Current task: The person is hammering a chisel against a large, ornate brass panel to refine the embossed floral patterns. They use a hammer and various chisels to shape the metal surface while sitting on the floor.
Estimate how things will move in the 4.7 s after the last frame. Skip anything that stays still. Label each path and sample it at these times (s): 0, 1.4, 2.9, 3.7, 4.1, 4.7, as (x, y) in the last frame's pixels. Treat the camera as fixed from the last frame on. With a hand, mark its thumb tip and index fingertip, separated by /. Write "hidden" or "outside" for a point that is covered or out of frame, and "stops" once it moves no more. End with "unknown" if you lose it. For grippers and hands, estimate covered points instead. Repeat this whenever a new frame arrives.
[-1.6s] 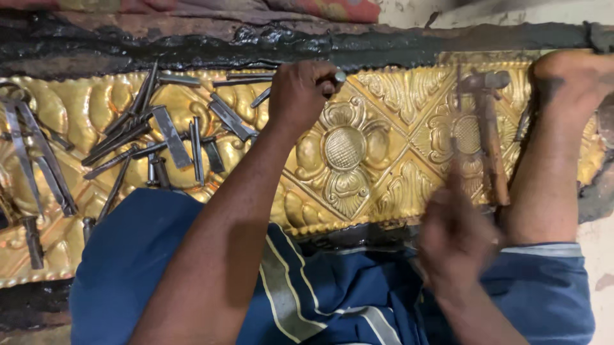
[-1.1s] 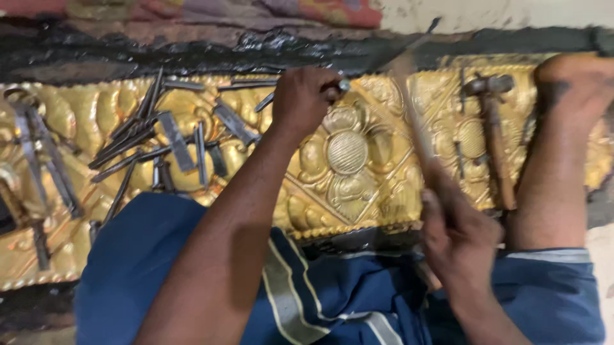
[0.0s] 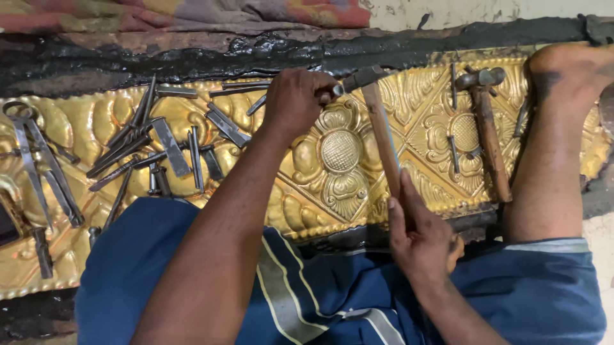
cross-peen hammer with light wooden handle: (384, 142) (400, 118) (540, 111) (401, 129) (444, 131) (430, 135)
round steel chisel punch: (332, 93) (342, 71) (344, 80) (343, 83) (320, 44) (328, 70)
left hand: (329, 84)/(339, 79) (345, 74)/(345, 66) (348, 83)/(348, 72) (346, 84)/(351, 70) (329, 54)/(331, 55) (331, 75)/(335, 62)
right hand: (403, 202)/(417, 175) (415, 179)/(427, 137) (462, 183)/(490, 151) (429, 190)/(444, 159) (430, 194)/(454, 165) (424, 202)/(444, 162)

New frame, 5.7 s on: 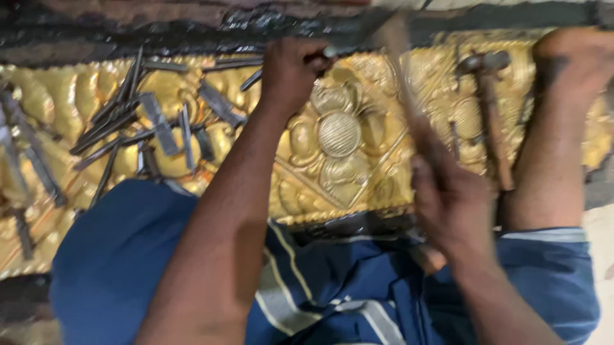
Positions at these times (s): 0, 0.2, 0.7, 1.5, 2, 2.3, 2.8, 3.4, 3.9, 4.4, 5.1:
cross-peen hammer with light wooden handle: (413, 110) (562, 156) (381, 114) (433, 116) (382, 125) (431, 136) (443, 115) (437, 119) (515, 185) (416, 153) (408, 122)
round steel chisel punch: (323, 56) (325, 60) (330, 62) (335, 65) (338, 69) (341, 76) (344, 72) (344, 73) (321, 21) (344, 41) (343, 58)
left hand: (324, 59)/(330, 52) (324, 64)/(331, 57) (326, 61)/(334, 55) (329, 66)/(340, 60) (331, 66)/(343, 58) (329, 71)/(344, 64) (329, 75)/(344, 66) (331, 72)/(348, 67) (328, 35)/(332, 19) (345, 53)/(348, 18) (345, 63)/(357, 43)
right hand: (421, 171)/(432, 137) (479, 172)/(529, 133) (407, 176)/(419, 150) (416, 186)/(447, 143) (393, 167)/(426, 121) (411, 186)/(442, 151) (395, 183)/(422, 153) (389, 191)/(415, 162) (432, 186)/(435, 177) (414, 200)/(413, 181) (413, 179)/(420, 151)

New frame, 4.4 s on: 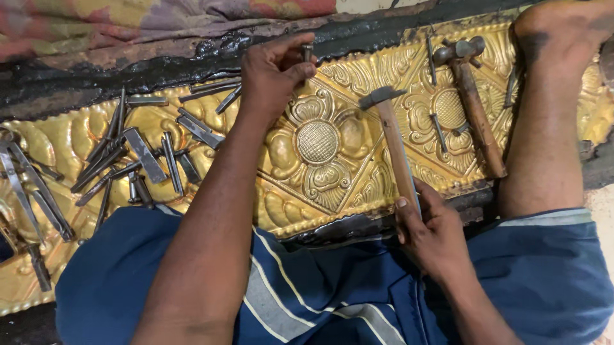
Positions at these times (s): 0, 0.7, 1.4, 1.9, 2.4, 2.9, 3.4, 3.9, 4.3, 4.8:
cross-peen hammer with light wooden handle: (396, 153) (379, 124) (366, 104) (534, 118) (431, 129) (362, 116) (405, 93) (478, 94) (467, 97) (426, 93)
round steel chisel punch: (308, 56) (310, 71) (306, 73) (305, 73) (306, 75) (305, 78) (305, 71) (306, 85) (290, 60) (300, 73)
left hand: (312, 67)/(308, 35) (314, 76)/(321, 55) (303, 72)/(312, 46) (303, 76)/(308, 42) (306, 77)/(309, 45) (304, 76)/(307, 46) (298, 75)/(309, 49) (303, 81)/(307, 57) (295, 64)/(297, 34) (301, 75)/(306, 49)
right hand: (399, 201)/(399, 181) (390, 179)/(397, 151) (381, 172)/(388, 131) (439, 165)/(432, 160) (416, 168)/(426, 144) (386, 173)/(395, 147) (406, 176)/(419, 151) (412, 173)/(433, 141) (427, 171)/(459, 136) (427, 172)/(454, 132)

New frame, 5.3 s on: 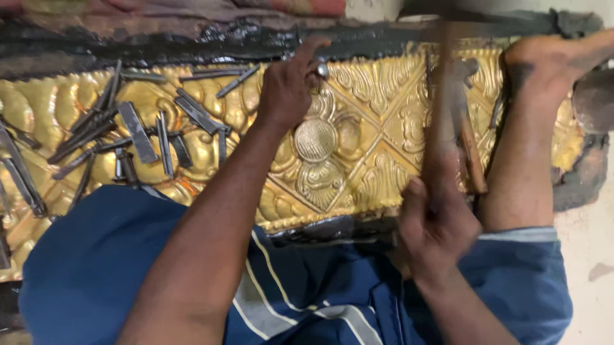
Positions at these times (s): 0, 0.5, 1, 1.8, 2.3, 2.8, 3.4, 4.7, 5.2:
cross-peen hammer with light wooden handle: (443, 105) (384, 129) (376, 177) (356, 179) (355, 171) (355, 171) (361, 179) (363, 90) (388, 95)
round steel chisel punch: (319, 72) (340, 71) outside hidden hidden (109, 123) stops
flat-sided steel chisel: (196, 114) (196, 114) (196, 114) (196, 114) (196, 114) (205, 106) (216, 97) (308, 47) (306, 46)
left hand: (315, 75)/(326, 42) (329, 64)/(347, 39) outside (184, 114)/(183, 95) (149, 78)/(152, 77) (219, 108)/(214, 82) (235, 86)/(235, 87) (306, 52)/(317, 54) (313, 55)/(319, 54)
right hand: (412, 182)/(444, 154) (404, 180)/(418, 152) (380, 227)/(387, 197) (363, 225)/(367, 195) (362, 220)/(361, 196) (363, 220)/(360, 196) (370, 221)/(362, 197) (378, 151)/(388, 108) (401, 158)/(411, 125)

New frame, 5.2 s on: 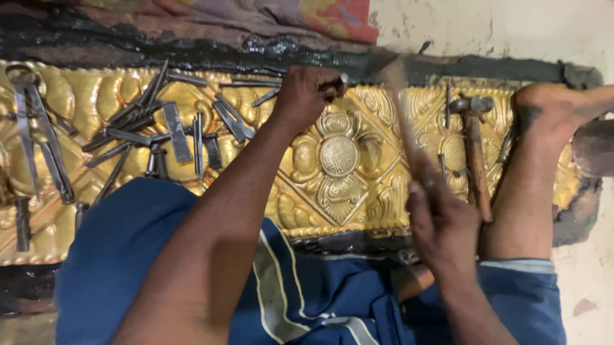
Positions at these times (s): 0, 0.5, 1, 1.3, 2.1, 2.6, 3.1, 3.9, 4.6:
cross-peen hammer with light wooden handle: (408, 134) (468, 120) (466, 152) (418, 163) (435, 150) (539, 185) (384, 149) (421, 167) (458, 163)
flat-sided steel chisel: (336, 82) (336, 85) (332, 87) (344, 89) (354, 93) (354, 102) (352, 100) (357, 107) (356, 107)
left hand: (333, 86)/(340, 86) (330, 89)/(341, 86) (336, 89)/(342, 85) (340, 96)/(345, 90) (341, 95)/(354, 92) (340, 100)/(355, 94) (347, 98)/(360, 94) (343, 102)/(360, 99) (338, 105)/(359, 101)
right hand: (416, 196)/(427, 165) (435, 194)/(457, 166) (416, 213)/(450, 185) (406, 217)/(433, 184) (410, 200)/(438, 168) (433, 217)/(457, 204) (399, 217)/(425, 191) (394, 224)/(418, 202) (389, 226)/(415, 208)

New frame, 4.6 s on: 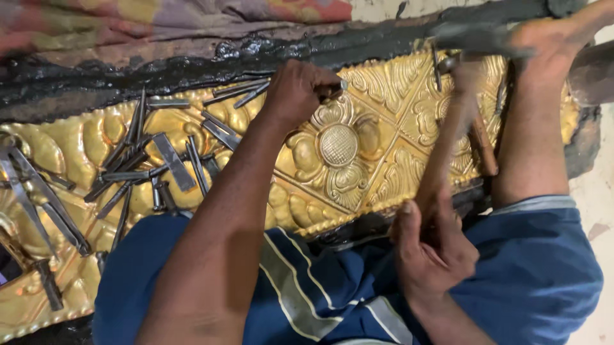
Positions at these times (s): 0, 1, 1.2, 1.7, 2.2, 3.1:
cross-peen hammer with light wooden handle: (451, 129) (549, 125) (375, 125) (418, 125) (418, 146) (559, 159)
flat-sided steel chisel: (336, 87) (321, 76) (320, 76) (305, 40) (322, 63) (322, 67)
left hand: (317, 89)/(337, 80) (316, 81)/(323, 75) (315, 79)/(321, 75) (307, 58)/(310, 55) (328, 73)/(327, 66) (321, 72)/(325, 68)
right hand: (392, 206)/(414, 183) (457, 189)/(491, 159) (395, 181)/(414, 151) (403, 190)/(426, 160) (412, 202)/(427, 166) (417, 174)/(424, 148)

